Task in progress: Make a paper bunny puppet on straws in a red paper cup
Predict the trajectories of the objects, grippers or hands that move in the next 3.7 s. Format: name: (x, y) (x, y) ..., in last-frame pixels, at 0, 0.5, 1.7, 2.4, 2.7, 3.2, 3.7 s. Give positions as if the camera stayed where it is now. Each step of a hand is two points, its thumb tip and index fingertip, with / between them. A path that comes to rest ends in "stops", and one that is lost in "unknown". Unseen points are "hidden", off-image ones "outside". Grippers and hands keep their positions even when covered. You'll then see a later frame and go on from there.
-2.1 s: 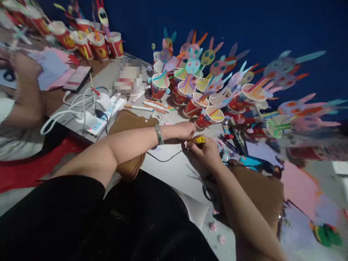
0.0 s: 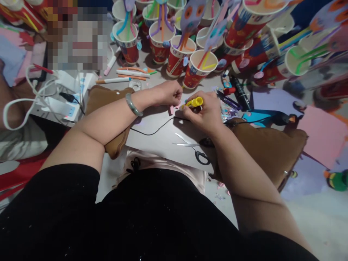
small pink paper bunny ear: (174, 109) (174, 106) (167, 106) (162, 107) stops
left hand: (175, 103)/(176, 104) (175, 103)/(177, 103) (175, 102)/(177, 105) (176, 105)/(177, 105) (177, 104)/(175, 106) (177, 113)/(176, 108) (179, 110)/(172, 110)

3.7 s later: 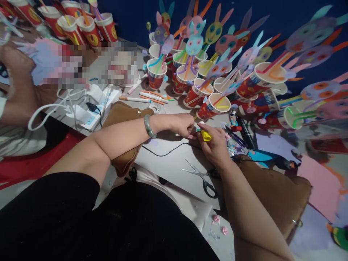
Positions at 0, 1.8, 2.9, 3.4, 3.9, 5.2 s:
yellow glue stick: (205, 135) (210, 135) (203, 137) (197, 138) (214, 135) (205, 135)
left hand: (192, 138)/(184, 136) (180, 133)/(184, 131) (182, 131)/(182, 132) (182, 132)/(183, 131) (186, 129)/(185, 131) (185, 129)/(185, 131)
right hand: (198, 134)/(195, 124) (199, 139)/(197, 127) (195, 141)/(191, 133) (192, 145)/(185, 136) (203, 135)/(201, 124) (196, 133)/(199, 133)

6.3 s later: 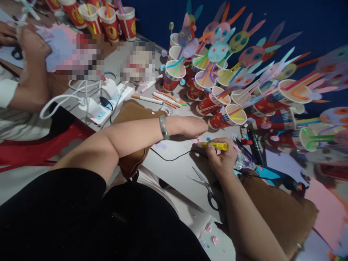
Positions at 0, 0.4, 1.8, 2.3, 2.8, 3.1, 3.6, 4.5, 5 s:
yellow glue stick: (217, 146) (214, 146) (212, 145) (214, 147) (213, 152) (210, 152) (209, 152) (217, 145) (209, 145)
right hand: (205, 143)/(208, 143) (203, 143)/(205, 144) (202, 143)/(205, 145) (203, 144)/(206, 146) (205, 150)/(203, 152) (202, 150)/(200, 151) (202, 150)/(202, 153) (208, 145)/(209, 143) (201, 144)/(203, 145)

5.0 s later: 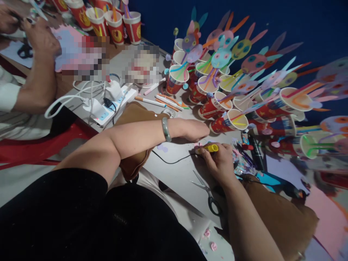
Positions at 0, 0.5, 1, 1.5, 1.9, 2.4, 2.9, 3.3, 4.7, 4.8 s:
yellow glue stick: (210, 149) (218, 150) (227, 149) (218, 148) (226, 148) (225, 149) (217, 148) (228, 150) (250, 142) (248, 141)
left hand: (196, 139)/(195, 142) (196, 138)/(195, 141) (201, 143)/(200, 142) (202, 141)/(201, 142) (207, 139)/(202, 142) (203, 140)/(201, 142) (203, 138)/(201, 140) (203, 137)/(201, 141) (215, 135)/(208, 133) (215, 135)/(209, 133)
right hand: (203, 148)/(204, 149) (210, 146)/(211, 148) (217, 146)/(218, 147) (208, 147)/(210, 149) (217, 145)/(218, 148) (216, 146)/(217, 149) (208, 146)/(209, 146) (217, 146)/(218, 149) (242, 141)/(247, 142) (241, 141)/(237, 142)

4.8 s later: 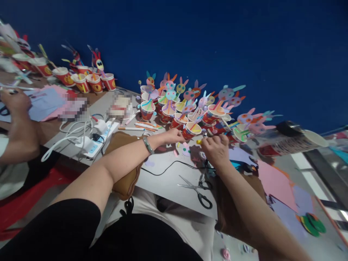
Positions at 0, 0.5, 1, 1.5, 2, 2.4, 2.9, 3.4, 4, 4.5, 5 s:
yellow glue stick: (206, 141) (203, 141) (200, 140) (201, 144) (210, 150) (205, 153) (208, 146) (219, 143) (200, 150) (191, 149) (197, 148)
left hand: (184, 142)/(180, 142) (185, 142)/(181, 143) (184, 143)/(180, 143) (185, 142)/(181, 144) (185, 144)/(184, 145) (198, 142)/(194, 144) (195, 141)/(191, 143) stops
right hand: (203, 143)/(202, 144) (198, 142)/(192, 139) (204, 145)/(201, 142) (203, 146)/(201, 145) (200, 144)/(199, 145) (209, 147)/(208, 144) (203, 148)/(203, 147) (216, 147)/(216, 144) (210, 148)/(211, 150) (187, 151)/(192, 150) (194, 151)/(194, 148)

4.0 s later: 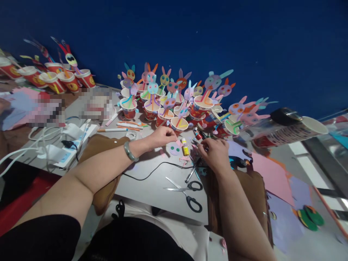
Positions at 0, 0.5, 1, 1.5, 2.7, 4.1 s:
yellow glue stick: (185, 148) (176, 148) (182, 146) (208, 143) (193, 137) (193, 137)
right hand: (199, 144)/(200, 146) (174, 149)/(179, 148) (182, 149)/(182, 145) (206, 143)/(207, 141) (182, 148)/(183, 151) (200, 143)/(200, 142)

